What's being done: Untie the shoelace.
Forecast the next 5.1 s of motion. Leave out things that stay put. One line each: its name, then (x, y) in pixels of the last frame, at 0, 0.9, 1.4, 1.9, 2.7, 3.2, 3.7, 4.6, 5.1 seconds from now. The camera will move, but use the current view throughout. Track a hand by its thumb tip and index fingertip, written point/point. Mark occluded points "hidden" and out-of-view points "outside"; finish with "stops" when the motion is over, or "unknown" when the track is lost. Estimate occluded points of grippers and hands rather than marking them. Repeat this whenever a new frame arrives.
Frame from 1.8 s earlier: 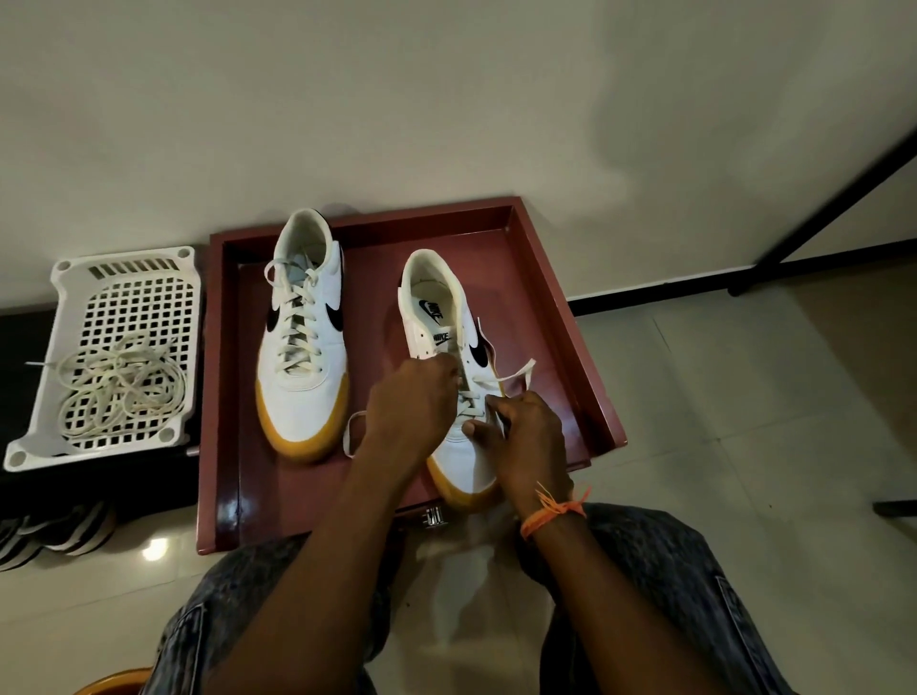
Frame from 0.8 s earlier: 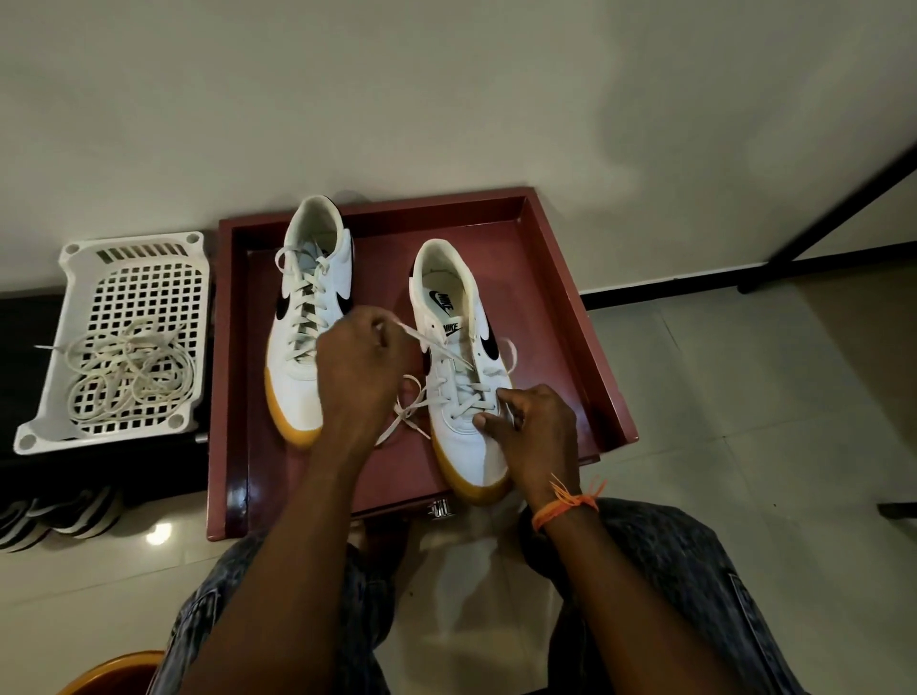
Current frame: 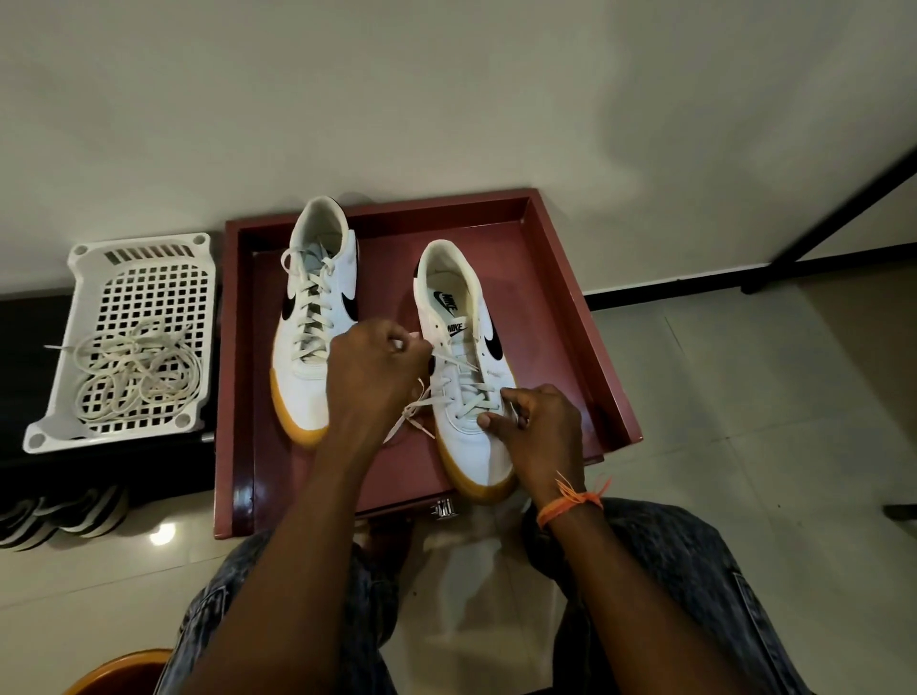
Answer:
white shoelace: (437, 377) (397, 390) (474, 385) (414, 395) (446, 396) (478, 380) (452, 395) (486, 372) (469, 373)
left hand: (417, 340)/(414, 358) (477, 366)/(474, 378) (475, 372)/(464, 380) (366, 376)/(365, 376) (461, 332)/(422, 286) stops
right hand: (481, 415)/(502, 390) (486, 411)/(505, 357) (484, 374)/(488, 362) (482, 381)/(477, 356) (478, 377)/(473, 362) (551, 359)/(549, 352) (465, 387)/(469, 383) (543, 347)/(548, 343) (494, 358)/(496, 354)

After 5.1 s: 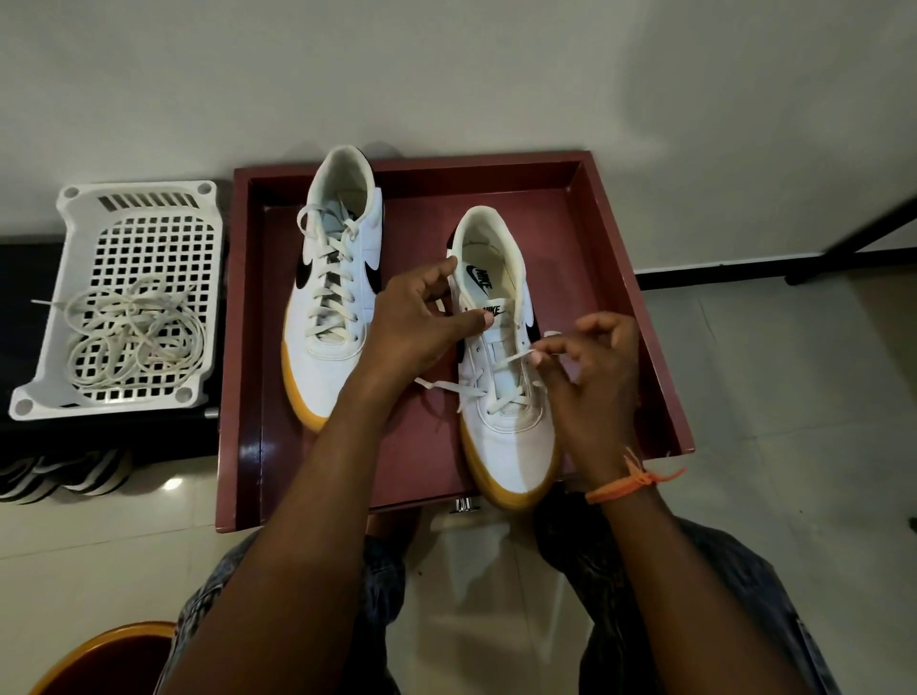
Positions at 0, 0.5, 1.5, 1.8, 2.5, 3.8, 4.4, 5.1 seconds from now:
white shoelace: (509, 367) (550, 390) (506, 401) (525, 399) (508, 391) (452, 366) (423, 345) (414, 327)
left hand: (498, 318)/(456, 262) (495, 320)/(458, 262) (470, 407)/(472, 408) (515, 380)/(514, 375) (494, 343)/(491, 328) (423, 312)/(419, 325) (506, 377)/(517, 387) (503, 379)/(504, 360)
right hand: (536, 349)/(539, 346) (605, 349)/(600, 350) (498, 431)/(540, 434) (496, 426)/(540, 421) (498, 428)/(540, 410) (499, 428)/(541, 417) (499, 426)/(545, 400) (501, 425)/(545, 372)

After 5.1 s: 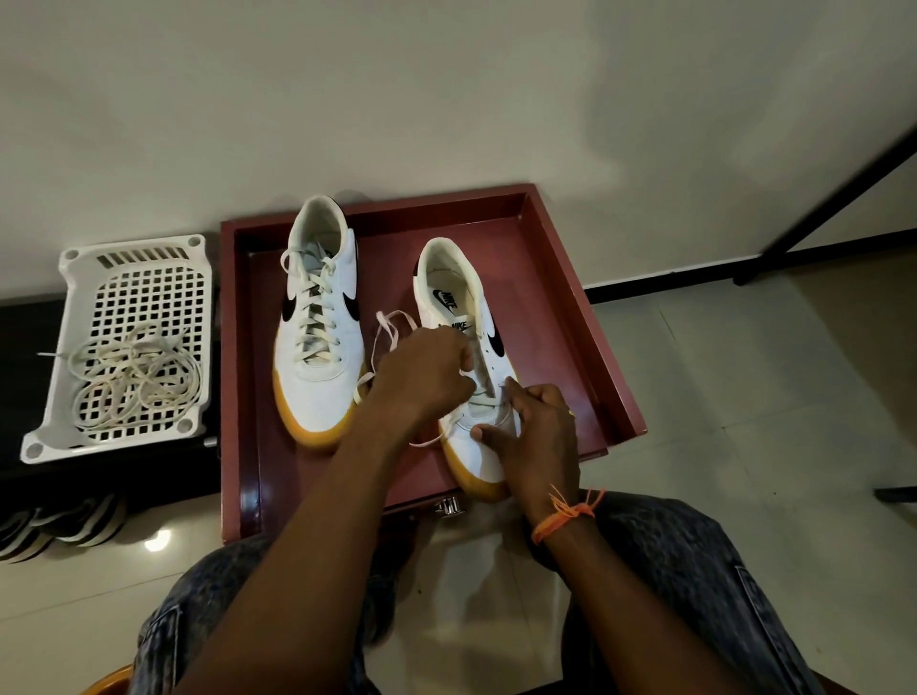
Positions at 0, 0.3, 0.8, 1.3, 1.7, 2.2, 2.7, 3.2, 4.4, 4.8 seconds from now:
white shoelace: (390, 344) (388, 364) (414, 394) (459, 403) (438, 398) (467, 395) (461, 398) (440, 400) (474, 393) (450, 403)
left hand: (471, 383)/(471, 366) (472, 380)/(471, 377) (380, 392)/(372, 374) (480, 376)/(433, 323) (454, 334)/(467, 295) (445, 346)/(461, 334) (443, 346)/(452, 328) stops
right hand: (474, 424)/(509, 375) (474, 418)/(496, 389) (474, 423)/(503, 373) (485, 392)/(486, 394) (508, 390)/(500, 361) (551, 381)/(544, 379) (529, 371)/(524, 372) (478, 401)/(473, 398) (552, 379)/(558, 376) (478, 394)/(479, 395)

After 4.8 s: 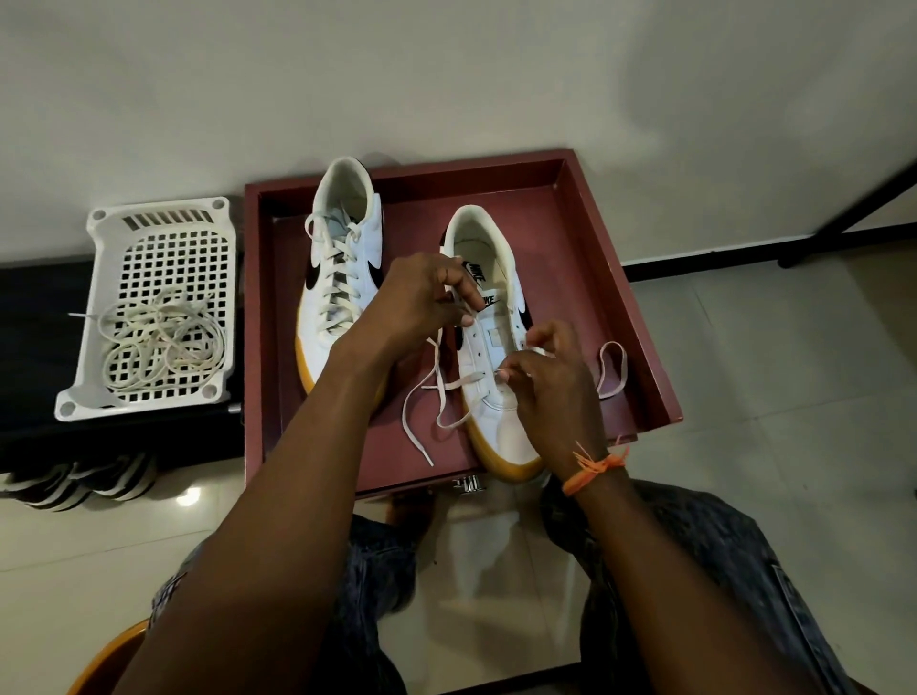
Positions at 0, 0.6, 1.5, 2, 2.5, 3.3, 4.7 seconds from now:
white shoelace: (476, 380) (498, 381) (543, 389) (549, 390) (539, 387) (489, 382) (436, 378)
left hand: (468, 322)/(478, 303) (468, 323)/(480, 304) (515, 397)/(514, 382) (517, 373)/(520, 372) (477, 377)/(483, 374) (431, 376)/(427, 368) (513, 386)/(521, 366)
right hand: (506, 372)/(507, 373) (515, 364)/(527, 358) (538, 419)/(553, 410) (521, 446)/(540, 423) (527, 433)/(540, 420) (520, 432)/(545, 407) (525, 432)/(535, 426)

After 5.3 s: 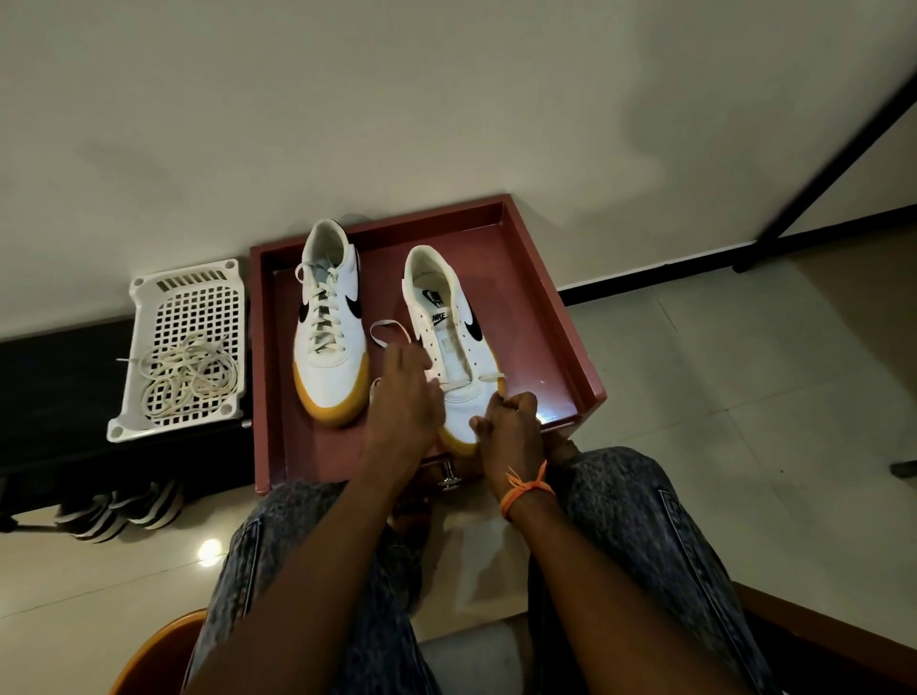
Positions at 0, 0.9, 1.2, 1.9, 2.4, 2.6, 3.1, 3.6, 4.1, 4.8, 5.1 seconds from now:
white shoelace: (411, 365) (396, 369) (393, 385) (396, 383) (397, 394) (421, 393) (409, 381) (458, 386) (454, 390) (501, 377) (456, 369)
left hand: (431, 388)/(428, 372) (433, 418)/(427, 405) (461, 389)/(461, 374) (432, 395)/(450, 388) (399, 443)/(397, 442) (405, 379)/(405, 372) (430, 329)/(404, 320) stops
right hand: (476, 417)/(489, 411) (472, 418)/(487, 409) (487, 414)/(486, 374) (481, 414)/(481, 371) (488, 407)/(481, 367) (468, 396)/(458, 364) (454, 363)/(460, 370) (501, 343)/(526, 329) (464, 401)/(477, 402) (491, 274)/(492, 268) (451, 372)/(452, 354)

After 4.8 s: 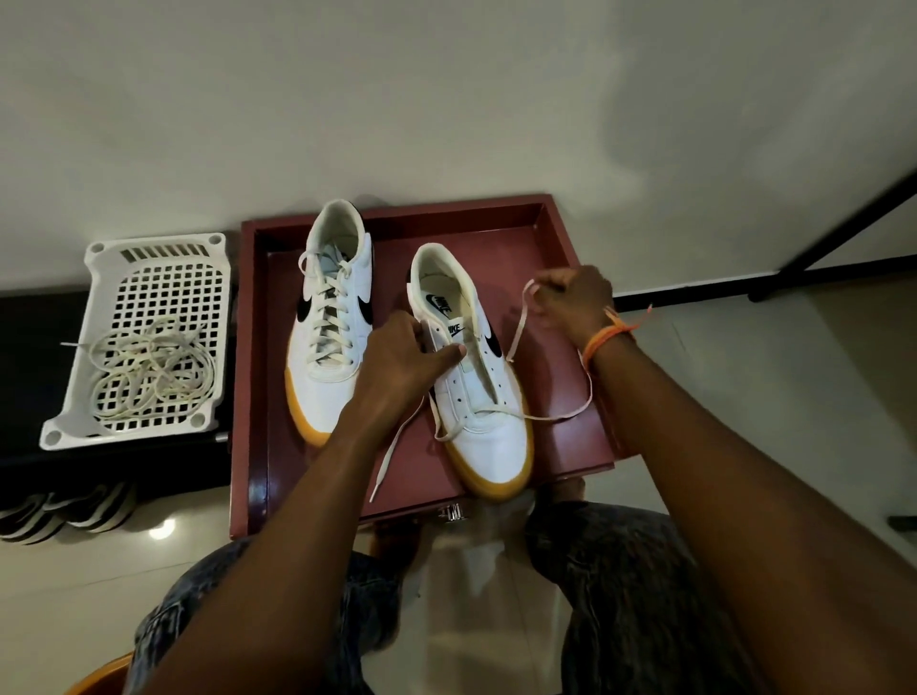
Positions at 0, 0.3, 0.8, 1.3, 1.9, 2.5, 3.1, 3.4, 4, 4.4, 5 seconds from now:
white shoelace: (533, 411) (489, 403) (512, 389) (480, 413) (486, 410) (505, 394) (522, 378) (521, 361) (548, 352) stops
left hand: (462, 345)/(426, 342) (465, 346)/(426, 336) (480, 382)/(434, 330) (472, 356)/(427, 312) (468, 356)/(425, 309) (469, 355)/(425, 308) (466, 354)/(423, 308) (466, 356)/(423, 310) (464, 357)/(422, 308) (457, 361)/(425, 314) (474, 390)/(440, 383)
right hand: (535, 290)/(534, 282) (483, 406)/(484, 384) (521, 383)/(521, 386) (485, 413)/(476, 410) (498, 401)/(489, 386) (506, 391)/(506, 368) (514, 384)/(514, 359) (503, 394)/(501, 390) (497, 400)/(491, 402) (534, 375)/(532, 381) (544, 376)/(566, 355)

